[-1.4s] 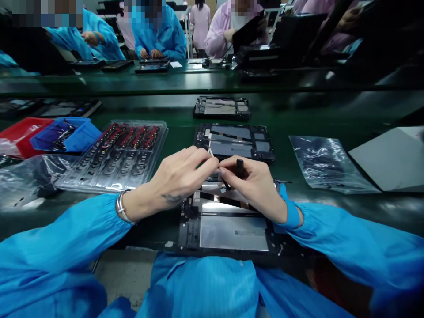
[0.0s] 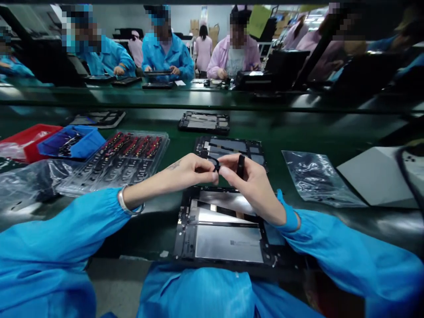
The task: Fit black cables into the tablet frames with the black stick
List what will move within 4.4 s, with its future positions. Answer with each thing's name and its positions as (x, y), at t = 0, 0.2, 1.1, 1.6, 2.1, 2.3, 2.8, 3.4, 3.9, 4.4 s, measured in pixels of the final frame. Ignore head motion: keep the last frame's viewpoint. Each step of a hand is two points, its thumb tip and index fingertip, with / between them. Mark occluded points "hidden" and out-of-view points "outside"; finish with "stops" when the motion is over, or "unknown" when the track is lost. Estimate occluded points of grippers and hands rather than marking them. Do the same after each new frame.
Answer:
black stick (tweezers): (240, 166) (243, 171) (256, 184) (254, 187) (252, 191) (258, 179) (243, 175) (255, 190) (269, 193) (266, 192)
black flex cable: (217, 166) (222, 170) (218, 192) (214, 201) (209, 211) (225, 187) (221, 170) (223, 186) (236, 193) (239, 194)
left hand: (222, 177)/(211, 185) (220, 190)/(211, 183) (208, 179)/(208, 181) (136, 260)/(143, 253) (150, 239)/(164, 229) (213, 198)/(204, 191) (223, 169)/(217, 178) (204, 182)/(207, 180) (212, 192)/(218, 190) (218, 202)/(224, 196)
right hand: (220, 170)/(219, 166) (222, 171)/(222, 174) (228, 185)/(228, 189) unknown

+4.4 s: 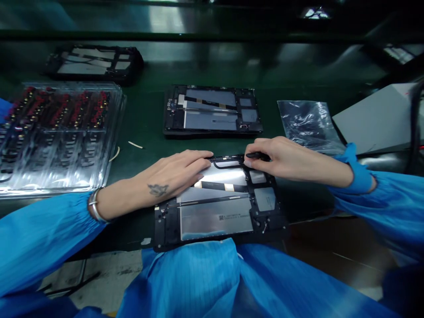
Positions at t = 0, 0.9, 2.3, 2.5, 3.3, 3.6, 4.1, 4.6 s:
black stick (tweezers): (257, 156) (262, 152) (351, 196) (363, 197) outside hidden (333, 168) outside
black tablet frame: (217, 200) (217, 200) (217, 200) (212, 203) (242, 191) hidden (250, 156) (301, 95)
black flex cable: (227, 165) (232, 163) (250, 167) (250, 167) hidden hidden hidden hidden
left hand: (201, 177)/(209, 168) (201, 173)/(215, 166) (219, 164)/(240, 160) (223, 157)/(224, 157) (235, 113)/(230, 114) unknown
right hand: (243, 162)/(245, 164) (245, 160)/(249, 163) (287, 167)/(254, 164) (294, 307)/(203, 256) (300, 217)/(293, 199) (414, 150)/outside (294, 149)/(286, 123) (350, 133)/(366, 101)

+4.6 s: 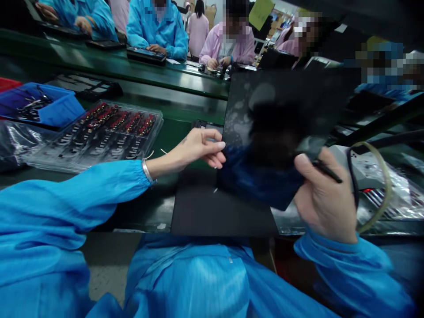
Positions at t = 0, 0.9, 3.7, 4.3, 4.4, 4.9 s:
black stick (tweezers): (327, 170) (235, 223) (321, 187) stops
black tablet frame: (278, 137) (218, 206) (270, 115) stops
left hand: (232, 145)/(221, 147) (183, 179)/(181, 170) unknown
right hand: (298, 153)/(301, 141) (224, 238)/(217, 223) (313, 181)/(306, 181) stops

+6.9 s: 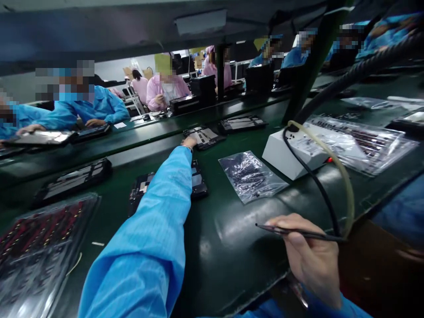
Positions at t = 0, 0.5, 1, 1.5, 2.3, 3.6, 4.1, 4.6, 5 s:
black stick (tweezers): (298, 233) (298, 231) (243, 232) (174, 213) (171, 217) hidden hidden (136, 236) (126, 235)
black flex cable: hidden hidden hidden hidden hidden hidden hidden outside (116, 258)
right hand: (287, 232)/(281, 227) (287, 228)/(278, 223) (240, 224)/(222, 215) (161, 220)/(168, 221) (158, 227)/(167, 225) unknown

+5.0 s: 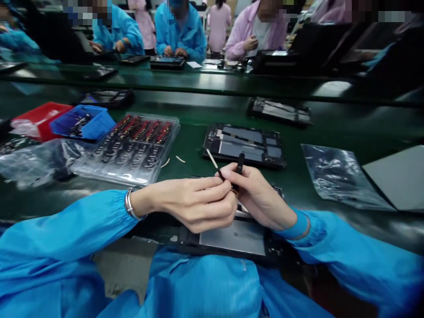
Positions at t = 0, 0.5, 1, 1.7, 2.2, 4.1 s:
black stick (tweezers): (240, 164) (245, 170) (244, 173) (247, 166) (262, 162) (266, 184)
black flex cable: (222, 177) (225, 168) (223, 173) (227, 169) (235, 159) (223, 199)
white backing strip: (212, 159) (218, 153) (208, 154) hidden hidden (176, 161)
left hand: (227, 213)/(231, 205) (220, 173)/(220, 169) (198, 152)/(196, 156) (235, 156)/(233, 165) (233, 182)/(224, 173) (153, 243)/(162, 234)
right hand: (222, 171)/(223, 180) (224, 171)/(221, 173) (224, 172)/(221, 174) (225, 168)/(226, 173) (236, 160)/(235, 164) (234, 183)/(234, 189)

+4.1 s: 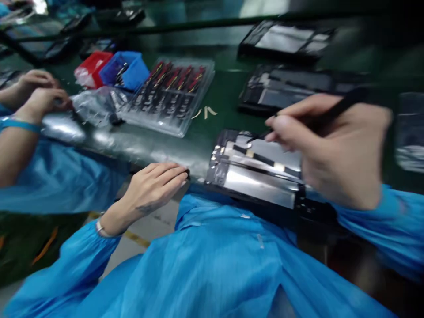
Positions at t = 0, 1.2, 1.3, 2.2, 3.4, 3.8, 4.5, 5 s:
black stick (tweezers): (331, 112) (326, 105) (327, 107) (339, 149) (337, 148) (340, 147) (327, 154) (324, 154)
black flex cable: (260, 138) (278, 92) (279, 94) (287, 142) (288, 146) stops
left hand: (184, 176)/(191, 171) (293, 69)/(282, 92) (283, 80)/(280, 90) (259, 134)/(264, 135) (256, 147)/(264, 146) (257, 146)/(271, 142) (259, 143)/(274, 143) (265, 140)/(281, 146)
right hand: (280, 117)/(278, 125) (283, 103)/(280, 111) (286, 102)/(283, 110) (309, 149)/(311, 157) (306, 148)/(308, 156) (311, 145)/(311, 154) (310, 152)/(310, 158) (310, 153)/(311, 159)

